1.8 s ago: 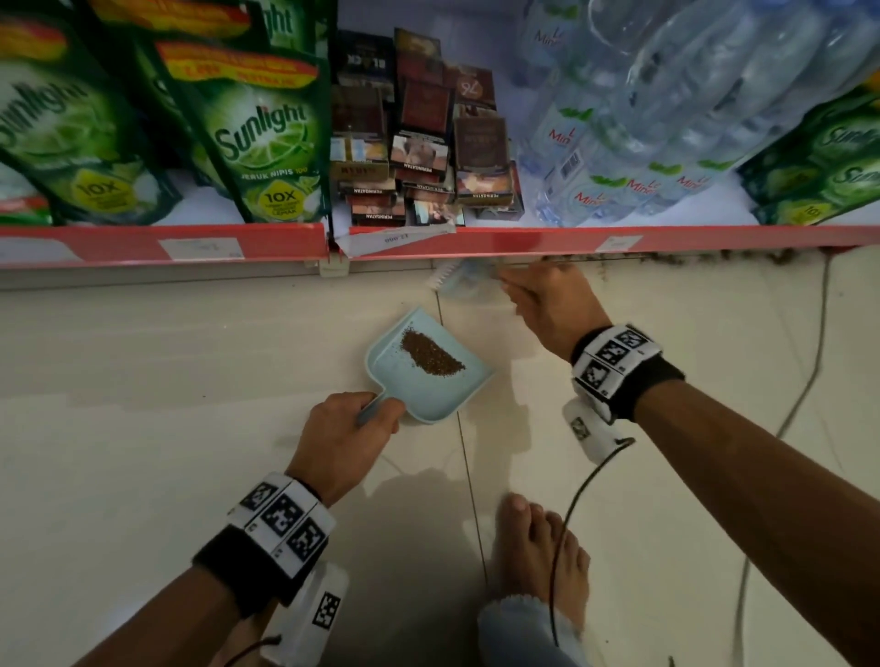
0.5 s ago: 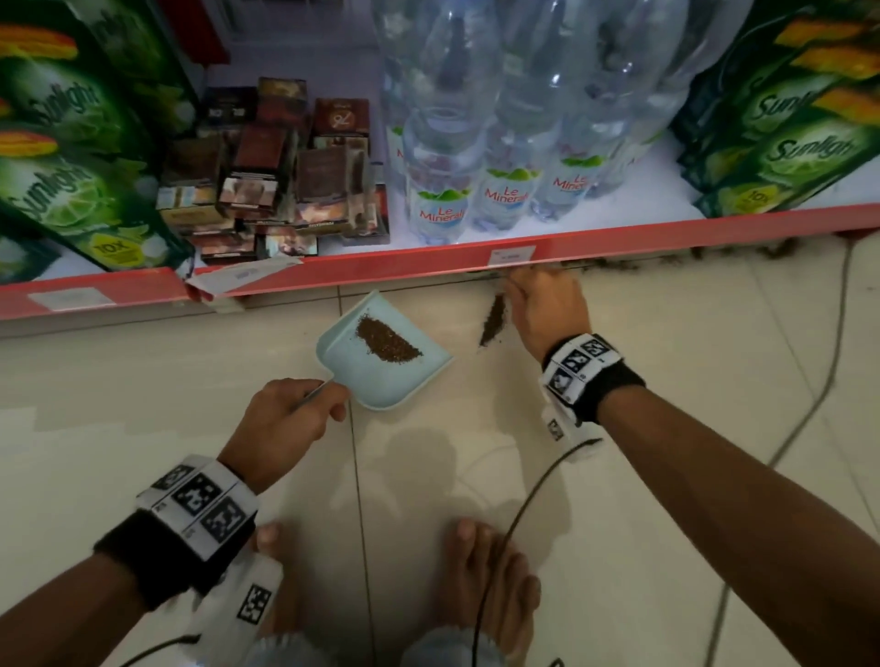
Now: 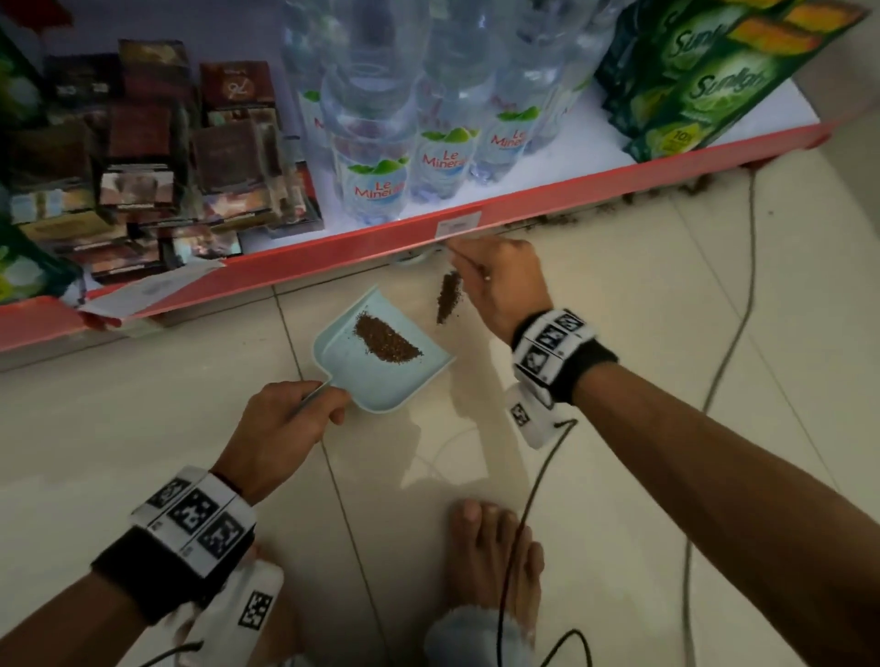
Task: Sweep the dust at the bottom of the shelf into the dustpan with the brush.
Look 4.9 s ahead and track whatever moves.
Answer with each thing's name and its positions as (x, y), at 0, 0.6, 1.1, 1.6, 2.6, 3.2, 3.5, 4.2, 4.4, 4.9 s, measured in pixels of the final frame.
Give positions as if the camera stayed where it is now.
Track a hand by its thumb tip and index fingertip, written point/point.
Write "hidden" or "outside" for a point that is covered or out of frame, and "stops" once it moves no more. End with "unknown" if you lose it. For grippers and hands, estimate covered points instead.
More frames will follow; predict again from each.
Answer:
light blue dustpan: (380, 355) (390, 345) (399, 366) (401, 364) (394, 377) (568, 315) (635, 275) (649, 233) (639, 240) (649, 238)
small light blue hand brush: (429, 252) (450, 247) (419, 263) (420, 256) (489, 295) (648, 255) (665, 260) (745, 181) (713, 188) (733, 191)
left hand: (343, 387)/(335, 425) (356, 382)/(347, 415) (371, 406)/(370, 440) (376, 408)/(377, 442) (367, 426)/(368, 461) (526, 323)/(511, 350) (602, 281)/(570, 306) (628, 247)/(607, 268) (623, 256)/(594, 279) (630, 255)/(612, 276)
right hand: (454, 253)/(443, 249) (469, 252)/(470, 258) (458, 267)/(445, 258) (459, 259)/(446, 250) (531, 289)/(513, 283) (666, 256)/(669, 258) (654, 267)/(664, 273) (750, 180)/(748, 186) (716, 196)/(710, 199) (738, 196)/(734, 212)

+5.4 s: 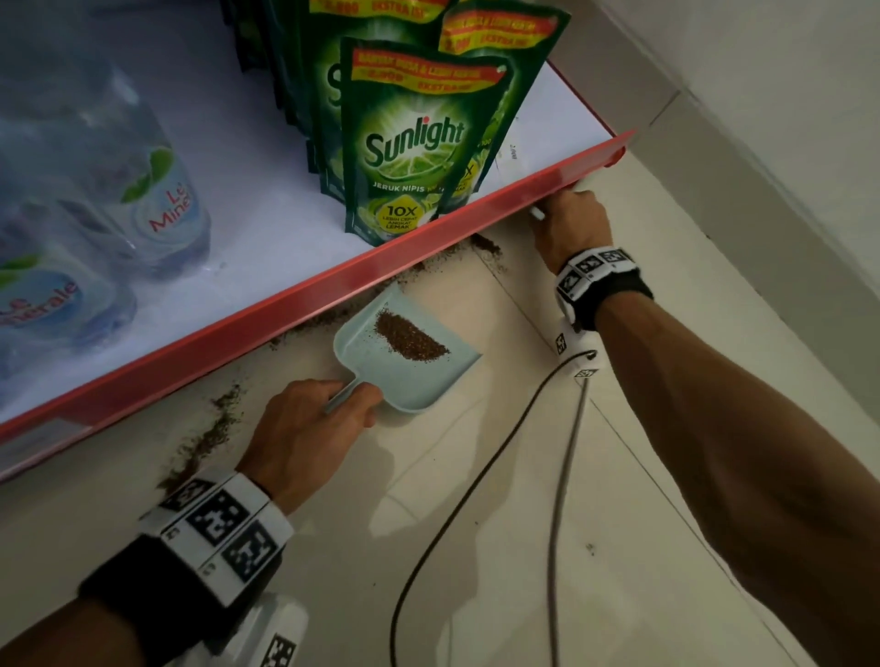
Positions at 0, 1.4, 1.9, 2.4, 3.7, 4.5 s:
light blue dustpan: (401, 352) (400, 363) (380, 365) (368, 388) (355, 417) (378, 399)
small light blue hand brush: (538, 212) (535, 221) (447, 261) (461, 255) (416, 327) (531, 247)
left hand: (376, 386)/(368, 428) (374, 394)/(364, 435) (356, 402)/(346, 441) (345, 431)/(333, 468) (330, 466)/(326, 498) (354, 434)/(343, 475)
right hand: (545, 215)/(541, 214) (546, 234)/(551, 240) (444, 262)/(426, 257) (467, 263)/(459, 264) (435, 333)/(444, 359) (544, 256)/(550, 266)

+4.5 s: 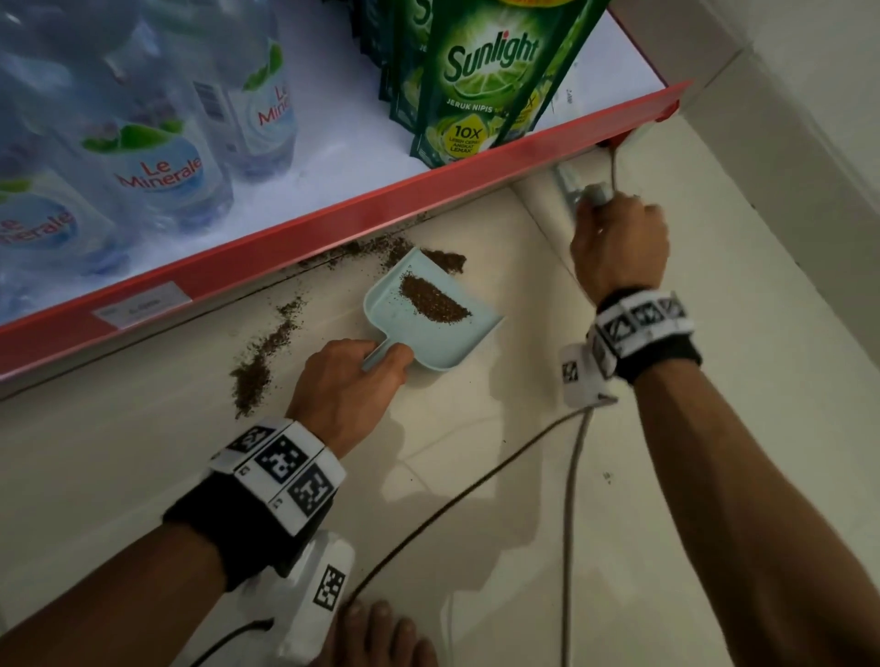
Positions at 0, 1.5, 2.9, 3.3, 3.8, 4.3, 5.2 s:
light blue dustpan: (428, 314) (450, 290) (347, 341) (313, 355) (288, 364) (279, 366) (170, 415)
small light blue hand brush: (577, 190) (562, 166) (429, 262) (477, 217) (451, 224) (346, 275) (381, 253)
left hand: (404, 341)/(392, 379) (424, 315)/(406, 353) (330, 382)/(337, 430) (297, 401)/(310, 435) (272, 403)/(287, 444) (262, 407)/(279, 448) (172, 475)/(194, 521)
right hand: (591, 197)/(594, 211) (557, 176)/(561, 177) (442, 278)/(430, 280) (488, 228)/(475, 215) (457, 231)/(444, 211) (382, 272)/(353, 256) (407, 266)/(375, 254)

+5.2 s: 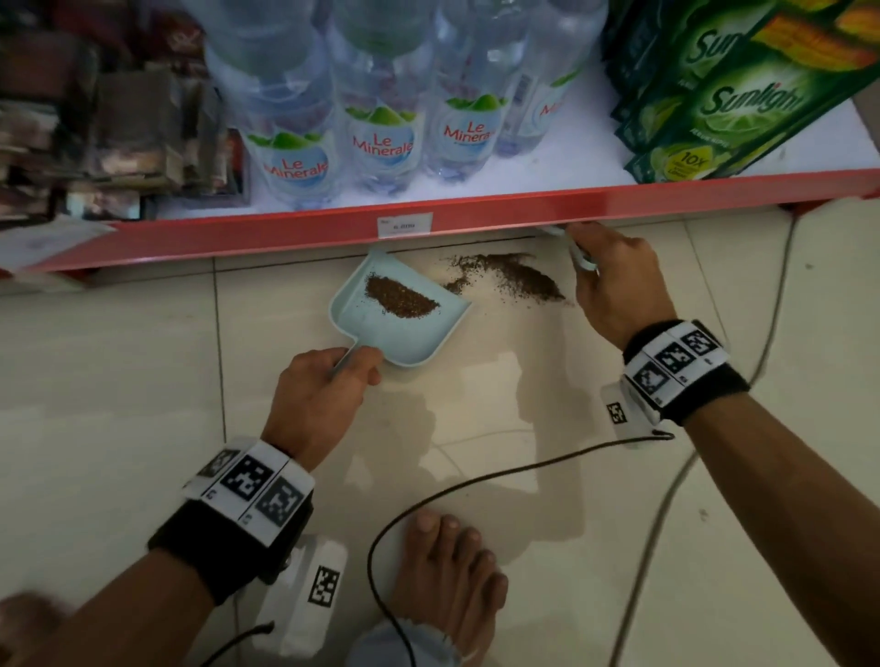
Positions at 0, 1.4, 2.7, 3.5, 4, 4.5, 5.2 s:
light blue dustpan: (396, 311) (395, 334) (387, 335) (365, 340) (335, 353) (321, 353) (342, 359)
small light blue hand brush: (568, 243) (499, 279) (595, 246) (518, 243) (529, 248) (455, 294) (500, 264)
left hand: (386, 354)/(383, 396) (366, 376)/(366, 404) (360, 374)/(358, 406) (338, 379)/(337, 418) (307, 397)/(307, 435) (289, 401)/(287, 439) (308, 410)/(305, 445)
right hand: (587, 260)/(562, 243) (529, 276)/(508, 273) (607, 261)/(588, 242) (531, 247)/(511, 249) (551, 262)/(523, 240) (487, 294)/(450, 286) (530, 273)/(500, 252)

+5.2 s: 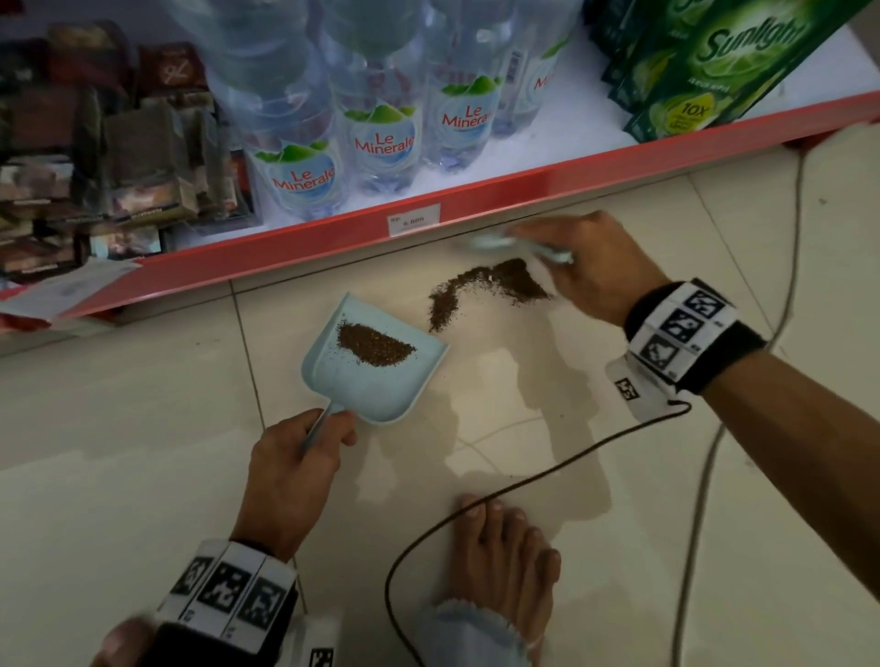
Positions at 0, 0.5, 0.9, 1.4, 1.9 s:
light blue dustpan: (371, 360) (424, 339) (427, 335) (416, 332) (404, 329)
small light blue hand brush: (512, 245) (555, 249) (552, 257) (508, 229) (524, 225)
left hand: (347, 414)/(348, 449) (396, 385)/(397, 418) (397, 380)/(398, 415) (388, 379)/(389, 414) (375, 376)/(376, 411)
right hand: (544, 249)/(511, 233) (579, 253)/(551, 241) (581, 264)/(554, 257) (530, 237)/(498, 224) (553, 236)/(523, 224)

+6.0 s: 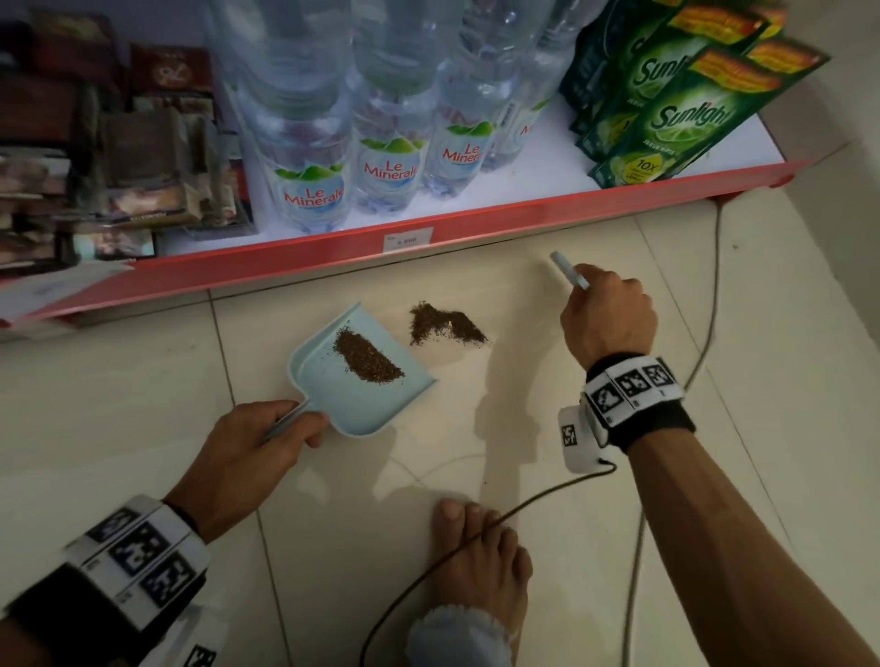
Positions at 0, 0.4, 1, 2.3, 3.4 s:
light blue dustpan: (359, 374) (349, 380) (332, 385) (401, 379) (371, 382)
small light blue hand brush: (568, 270) (464, 307) (452, 326) (550, 311) (593, 262)
left hand: (370, 442)/(365, 467) (319, 422)/(305, 462) (296, 426)/(285, 465) (365, 408)/(353, 445) (336, 415)/(324, 453)
right hand: (582, 287)/(572, 281) (489, 327)/(469, 313) (492, 339)/(457, 324) (560, 333)/(545, 317) (606, 279)/(596, 267)

